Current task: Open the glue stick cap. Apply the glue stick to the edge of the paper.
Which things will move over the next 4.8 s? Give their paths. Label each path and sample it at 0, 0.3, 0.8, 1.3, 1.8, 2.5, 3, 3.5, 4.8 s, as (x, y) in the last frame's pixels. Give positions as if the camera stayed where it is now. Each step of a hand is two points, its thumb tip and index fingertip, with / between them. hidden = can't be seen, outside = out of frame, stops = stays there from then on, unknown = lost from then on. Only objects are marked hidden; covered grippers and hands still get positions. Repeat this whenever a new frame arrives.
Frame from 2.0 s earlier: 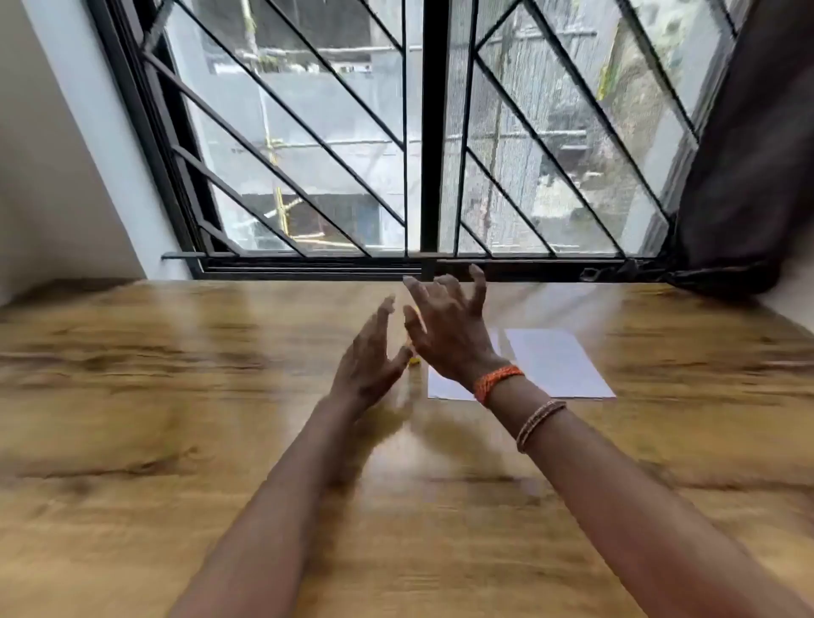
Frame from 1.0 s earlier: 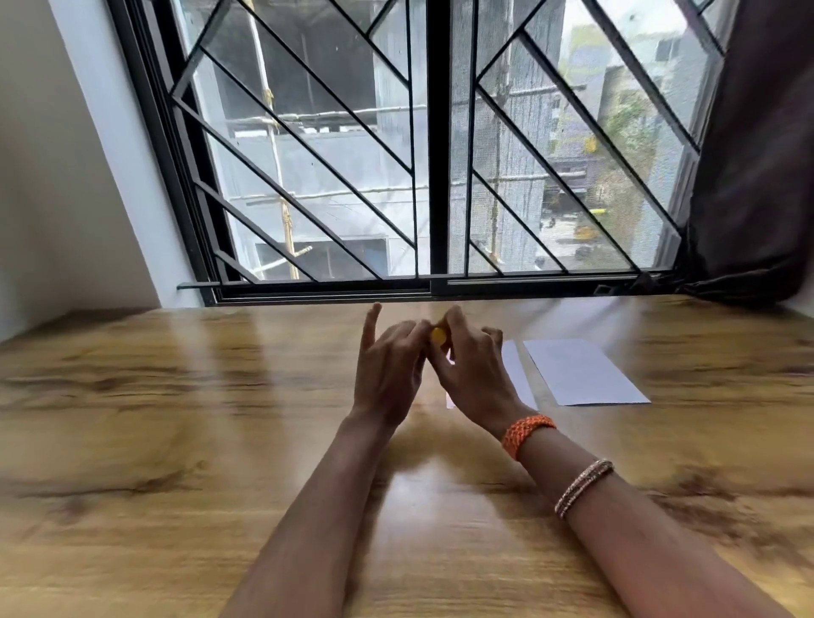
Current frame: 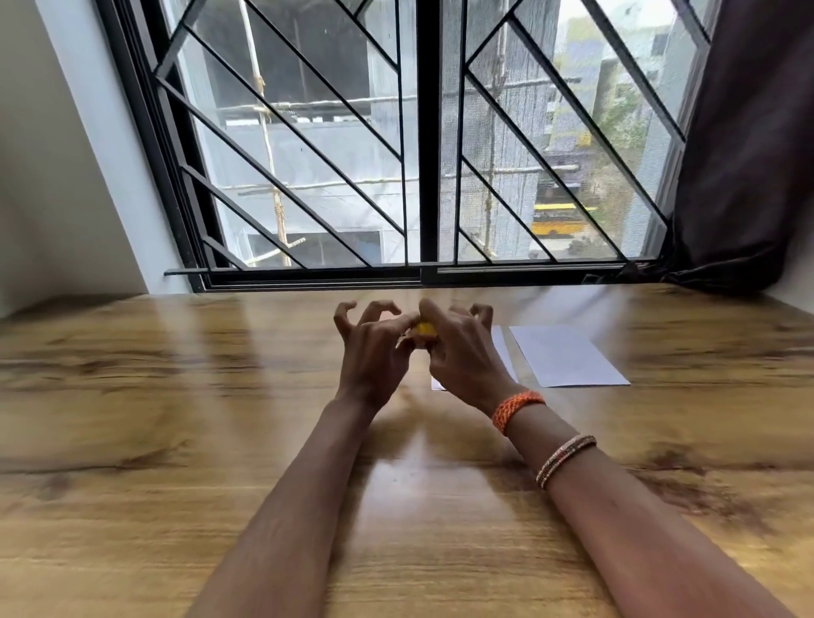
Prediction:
white glue stick with yellow base: (406, 333) (398, 339) (379, 330) (326, 326) (334, 328) (360, 308) (404, 312) (413, 303) (411, 307)
yellow glue stick cap: (425, 330) (419, 334) (425, 322) (347, 342) (349, 360) hidden hidden (346, 367) (346, 367)
left hand: (415, 339)/(424, 322) (413, 343)/(419, 326) (386, 333)/(387, 323) (325, 315)/(326, 312) (338, 306)/(326, 306) (358, 283)/(359, 304) (407, 295)/(419, 310) (413, 288)/(428, 297) (409, 290)/(419, 307)
right hand: (436, 337)/(421, 325) (428, 343)/(414, 327) (411, 326)/(423, 315) (337, 340)/(341, 326) (343, 360)/(356, 332) (379, 330)/(383, 311) (428, 329)/(421, 317) (427, 328)/(438, 310) (432, 312)/(434, 324)

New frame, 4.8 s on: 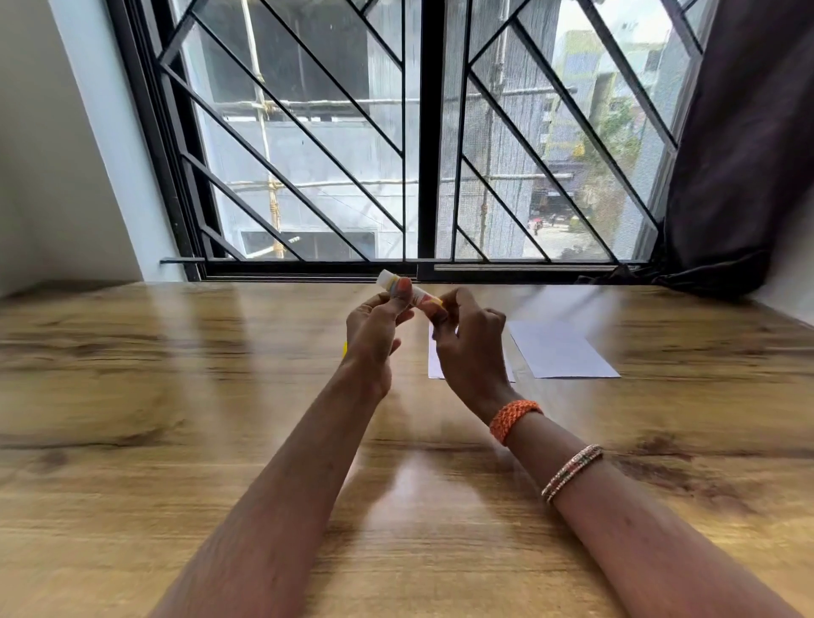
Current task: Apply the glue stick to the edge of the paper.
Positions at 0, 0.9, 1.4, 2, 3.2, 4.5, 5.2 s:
left hand: (410, 278)/(420, 294) (408, 285)/(421, 294) (413, 292)/(418, 293) (417, 296)/(420, 295) (407, 283)/(416, 304) (412, 290)/(421, 299) (408, 283)/(418, 296)
right hand: (432, 300)/(434, 312) (433, 315)/(434, 306) (422, 319)/(434, 310) (433, 311)/(431, 313) (411, 328)/(430, 313) (422, 321)/(432, 325) (421, 319)/(434, 306)

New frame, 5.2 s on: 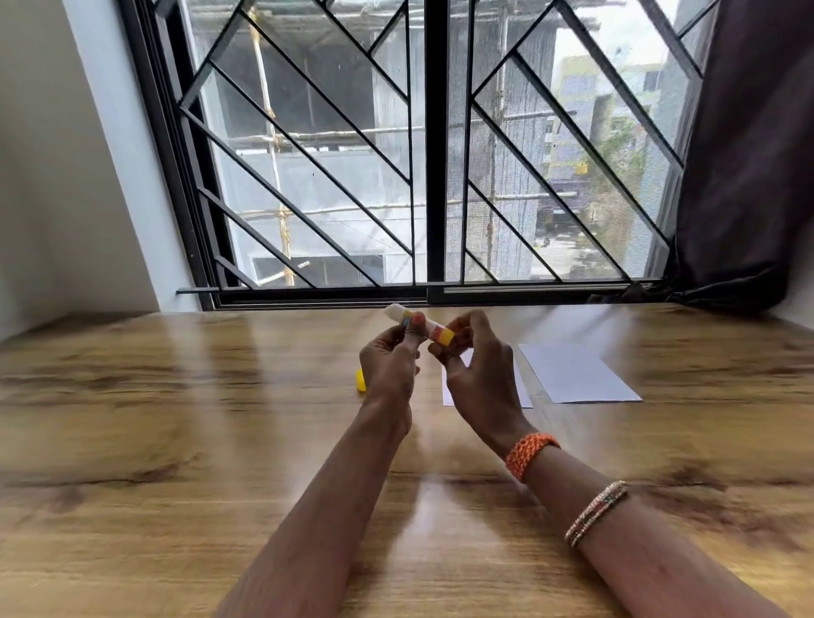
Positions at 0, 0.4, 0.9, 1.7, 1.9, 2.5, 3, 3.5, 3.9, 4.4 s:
white glue stick with yellow base: (422, 326) (427, 330) (423, 325) (422, 328) (422, 330) (423, 331) (417, 324) (427, 324) (404, 329) (408, 329)
left hand: (420, 310)/(431, 323) (432, 318)/(440, 325) (421, 315)/(429, 321) (426, 318)/(427, 323) (429, 320)/(433, 331) (431, 323)/(434, 328) (417, 313)/(429, 320) (428, 311)/(437, 320) (414, 310)/(424, 332) (411, 308)/(426, 332)
right hand: (435, 345)/(447, 333) (457, 319)/(461, 331) (434, 340)/(448, 347) (445, 344)/(443, 355) (452, 327)/(438, 368) (452, 339)/(442, 362) (429, 336)/(446, 327) (465, 314)/(465, 342) (440, 353)/(430, 336) (430, 350)/(427, 334)

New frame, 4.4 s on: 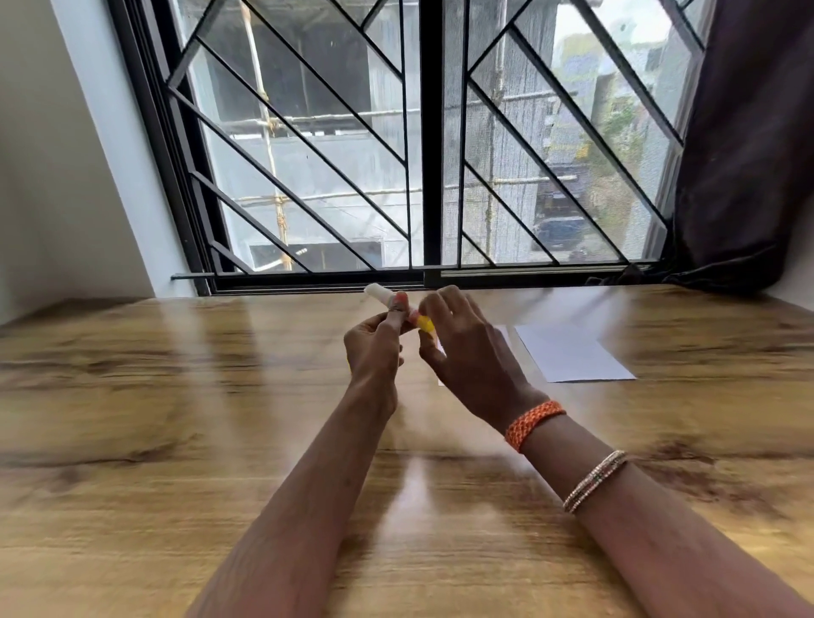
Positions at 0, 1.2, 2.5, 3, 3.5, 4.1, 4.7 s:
white glue stick with yellow base: (402, 310) (496, 294) (493, 336) (448, 329) (435, 336) stops
white paper sheet: (478, 357) (487, 353) (481, 383) (468, 385) stops
left hand: (405, 289)/(421, 312) (461, 346)/(470, 345) (446, 405)/(464, 388) (429, 394)/(432, 400) (428, 394)/(436, 380) stops
right hand: (424, 330)/(422, 314) (501, 299)/(496, 287) (468, 338)/(479, 343) (436, 339)/(437, 335) (425, 340)/(435, 345) stops

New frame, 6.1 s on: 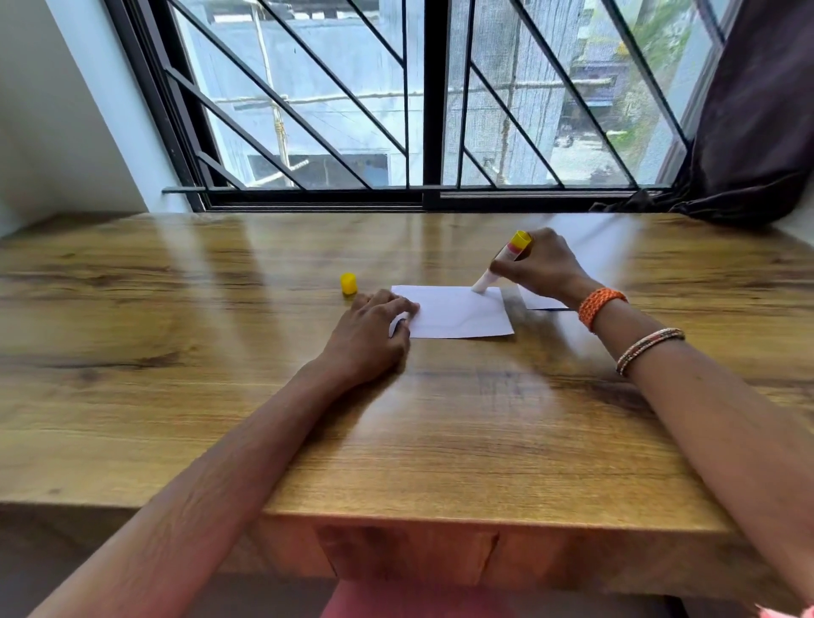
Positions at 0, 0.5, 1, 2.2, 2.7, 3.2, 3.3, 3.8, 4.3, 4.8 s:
white glue stick with yellow base: (502, 261) (525, 262) (526, 268) (533, 283) (540, 300) (539, 300) (552, 277) (527, 226) (514, 250) (500, 255)
left hand: (403, 321)/(416, 305) (397, 314)/(424, 295) (466, 315)/(476, 299) (474, 310)/(487, 293) (473, 311)/(486, 293) (468, 307)/(487, 291) (448, 296)/(482, 278) (467, 304)/(459, 288) (467, 297)/(461, 280) (467, 300)/(470, 286)
right hand: (490, 264)/(503, 269) (513, 262)/(533, 271) (515, 268)/(528, 279) (525, 282)/(525, 290) (528, 301)/(529, 310) (531, 300)/(530, 309) (541, 275)/(536, 286) (518, 223)/(517, 231) (504, 251)/(511, 259) (487, 252)/(508, 265)

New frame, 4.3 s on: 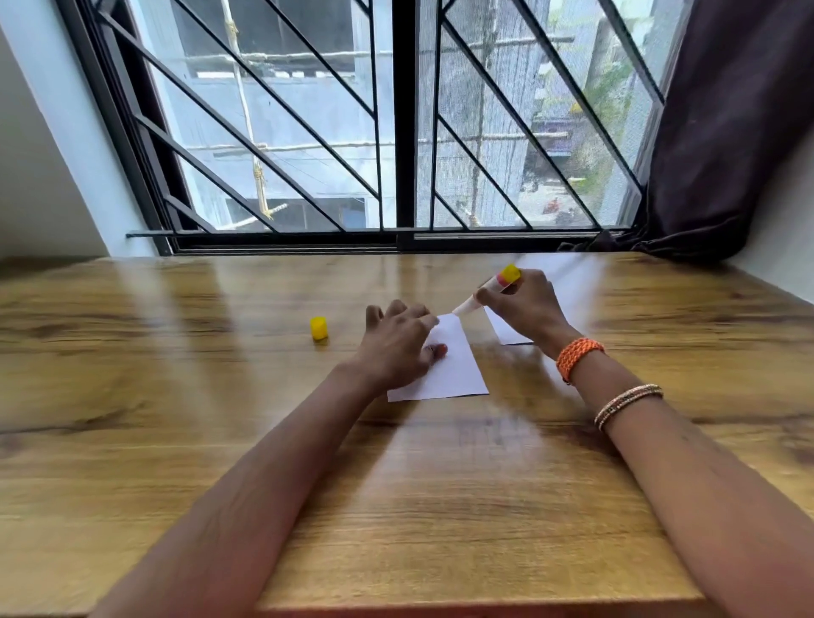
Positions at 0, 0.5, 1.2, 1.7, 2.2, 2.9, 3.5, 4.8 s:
white glue stick with yellow base: (487, 291) (473, 295) (484, 304) (491, 320) (503, 340) (531, 327) (504, 310) (521, 339)
white paper sheet: (431, 357) (433, 359) (431, 357) (432, 357) (431, 357) (448, 357) (432, 366) (430, 367)
left hand: (442, 339)/(436, 322) (442, 342)/(445, 328) (440, 342)/(445, 328) (440, 343)/(443, 328) (437, 341)/(445, 329) (447, 340)/(433, 337) (460, 364)/(455, 348) (460, 364)/(460, 344)
right hand: (477, 292)/(485, 299) (460, 292)/(482, 306) (469, 299)/(494, 315) (476, 314)/(493, 327) (488, 337)/(497, 347) (523, 317)/(520, 334) (490, 302)/(504, 321) (506, 334)/(515, 351)

